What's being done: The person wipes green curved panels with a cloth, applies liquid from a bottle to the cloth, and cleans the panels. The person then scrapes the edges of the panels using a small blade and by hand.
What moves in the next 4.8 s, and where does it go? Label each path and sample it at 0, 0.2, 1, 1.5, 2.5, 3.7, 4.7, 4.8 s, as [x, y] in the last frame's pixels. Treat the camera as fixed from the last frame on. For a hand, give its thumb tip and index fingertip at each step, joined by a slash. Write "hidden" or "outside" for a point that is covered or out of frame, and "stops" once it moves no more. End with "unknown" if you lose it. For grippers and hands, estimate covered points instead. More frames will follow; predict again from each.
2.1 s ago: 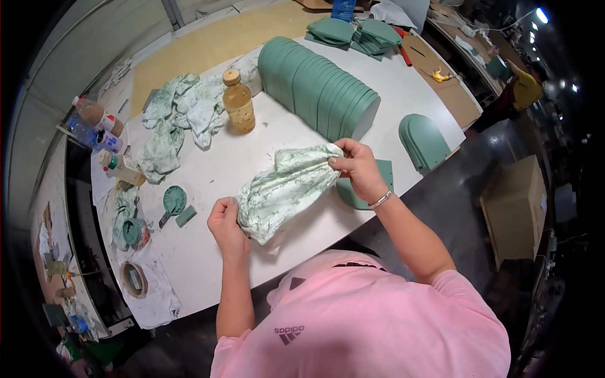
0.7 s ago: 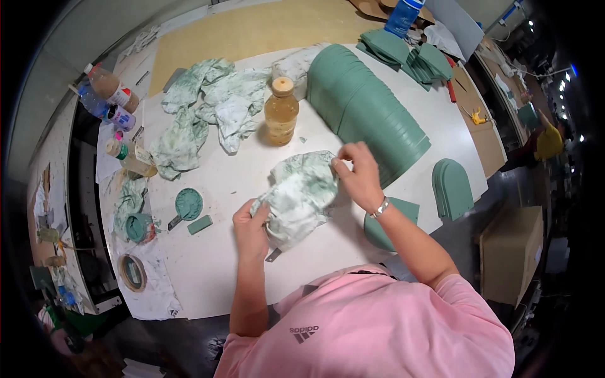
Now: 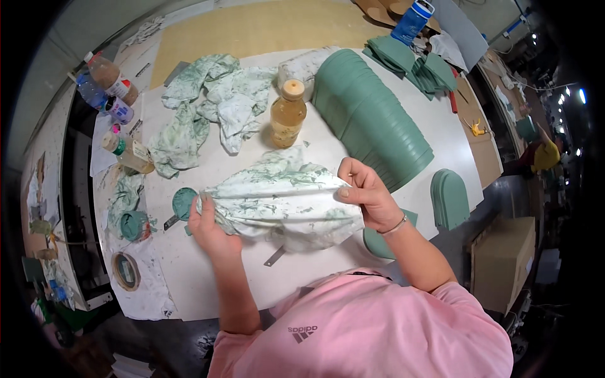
green-stained white cloth: [282, 200] [285, 196] [287, 192] [278, 187] [287, 206] [237, 215] [300, 217] [299, 217]
bottle of amber liquid: [287, 115] [287, 115] [287, 115] [287, 115] [292, 175] [292, 141] stops
green arched panel: [383, 238] [383, 238] [383, 238] [383, 238] [383, 238] [383, 238] [374, 248] [376, 248]
left hand: [209, 194]/[210, 186] [228, 194]/[206, 178] [276, 192]/[285, 185] [294, 213]/[284, 189] [260, 196]/[260, 179] [205, 217]/[204, 190] [347, 243]/[358, 228] [348, 239]/[359, 224]
right hand: [343, 191]/[344, 180] [346, 187]/[347, 176] [309, 141]/[321, 119] [303, 188]/[299, 188] [309, 182]/[298, 154] [285, 162]/[287, 123] [380, 246]/[396, 230] [383, 242]/[395, 232]

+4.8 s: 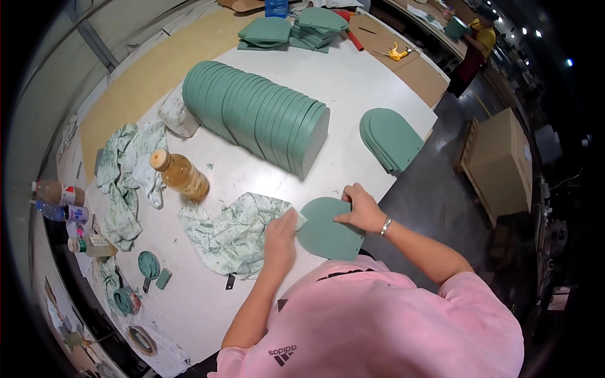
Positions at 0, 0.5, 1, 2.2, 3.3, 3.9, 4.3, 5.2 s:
green-stained white cloth: [236, 234] [224, 237] [227, 244] [275, 220] [267, 211] [266, 209] [270, 208] [230, 233]
green arched panel: [330, 228] [319, 222] [325, 198] [332, 209] [342, 229] [341, 212] [388, 150] [398, 131]
left hand: [295, 233]/[297, 214] [274, 219]/[277, 198] [266, 224]/[266, 207] [286, 206]/[299, 204] [317, 249]/[315, 232] [307, 237]/[310, 218] [299, 229]/[300, 226] [221, 241]/[216, 235]
right hand: [336, 219]/[345, 202] [328, 216]/[335, 208] [346, 192]/[344, 191] [325, 185]/[308, 201] [358, 227]/[383, 210] [375, 207]/[377, 180] [401, 124]/[404, 126] [353, 146]/[374, 103]

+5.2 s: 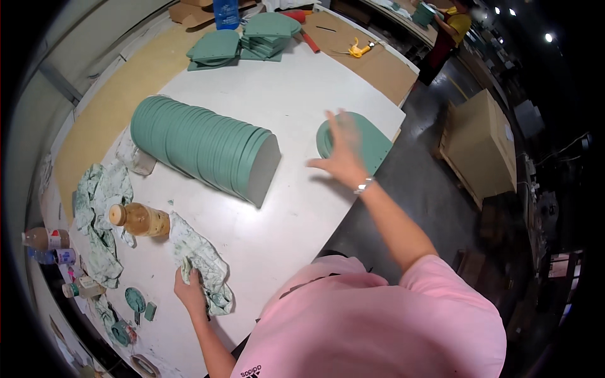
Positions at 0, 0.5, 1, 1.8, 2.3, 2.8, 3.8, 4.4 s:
green-stained white cloth: [201, 262] [201, 260] [199, 261] [201, 259] [220, 254] [211, 258] [216, 242] [223, 234]
green arched panel: [264, 170] [264, 170] [264, 170] [263, 171] [248, 219] [259, 266] [280, 251] [286, 268]
left hand: [193, 271]/[189, 264] [193, 269]/[189, 265] [193, 268]/[188, 264] [194, 268]/[189, 265] [213, 236]/[205, 223] [193, 243]/[195, 228] [233, 223]/[239, 208] [200, 203]/[208, 187]
right hand: [310, 163]/[329, 113] [371, 159]/[371, 138] [367, 125]/[366, 112] [274, 155]/[275, 138] [268, 207]/[265, 204] [269, 233]/[266, 238] [291, 198]/[291, 209] [286, 206]/[277, 222]

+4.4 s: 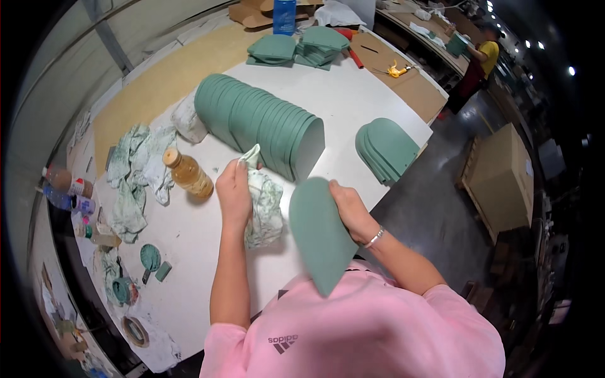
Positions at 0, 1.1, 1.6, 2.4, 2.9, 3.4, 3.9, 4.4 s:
green-stained white cloth: [263, 203] [267, 232] [255, 216] [208, 213] stops
green arched panel: [321, 232] [324, 189] [327, 215] [316, 228] [305, 227] stops
small flat metal blade: [221, 273] [221, 273] [221, 273] [221, 266] [227, 266] [268, 254] [286, 243] [295, 253]
left hand: [255, 163]/[264, 152] [269, 222]/[274, 233] [296, 197]/[289, 193] [223, 273]/[216, 260] [226, 276]/[217, 263] [263, 261]/[262, 253] [282, 249]/[285, 244] [286, 260]/[291, 256]
right hand: [328, 180]/[316, 197] [343, 194]/[337, 182] [337, 215]/[327, 204] [320, 212]/[321, 212] [314, 210]/[312, 195] stops

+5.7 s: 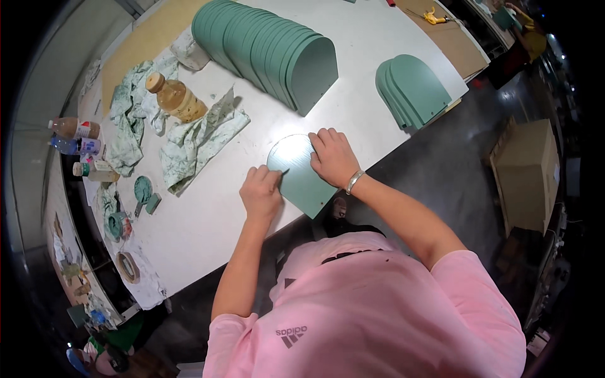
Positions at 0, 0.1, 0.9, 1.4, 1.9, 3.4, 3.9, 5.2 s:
small flat metal blade: [283, 173] [268, 157] [305, 176] [328, 188] [327, 192] [323, 199] [324, 189] hidden
left hand: [274, 178]/[277, 176] [265, 167]/[269, 162] [320, 179]/[324, 178] [321, 192]/[322, 190] [320, 190]/[321, 189] [315, 197]/[316, 196] [317, 195]/[319, 193] [296, 192]/[296, 192]

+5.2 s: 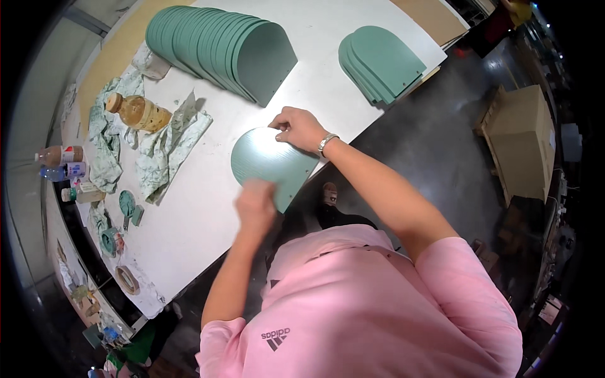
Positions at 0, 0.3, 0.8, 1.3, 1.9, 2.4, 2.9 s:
green arched panel: [272, 165] [272, 165] [272, 165] [272, 176] [260, 205] [272, 184] [282, 168]
left hand: [268, 186]/[267, 186] [249, 191]/[250, 192] [259, 186]/[259, 185] [270, 190]/[266, 188] [288, 179]/[288, 177] [350, 250]/[362, 236] [282, 373]/[347, 337]
right hand: [281, 140]/[275, 129] [279, 139]/[275, 130] [280, 139]/[274, 130] [284, 149]/[285, 135] [304, 195]/[308, 199] [297, 187]/[301, 191] [299, 192]/[299, 195]

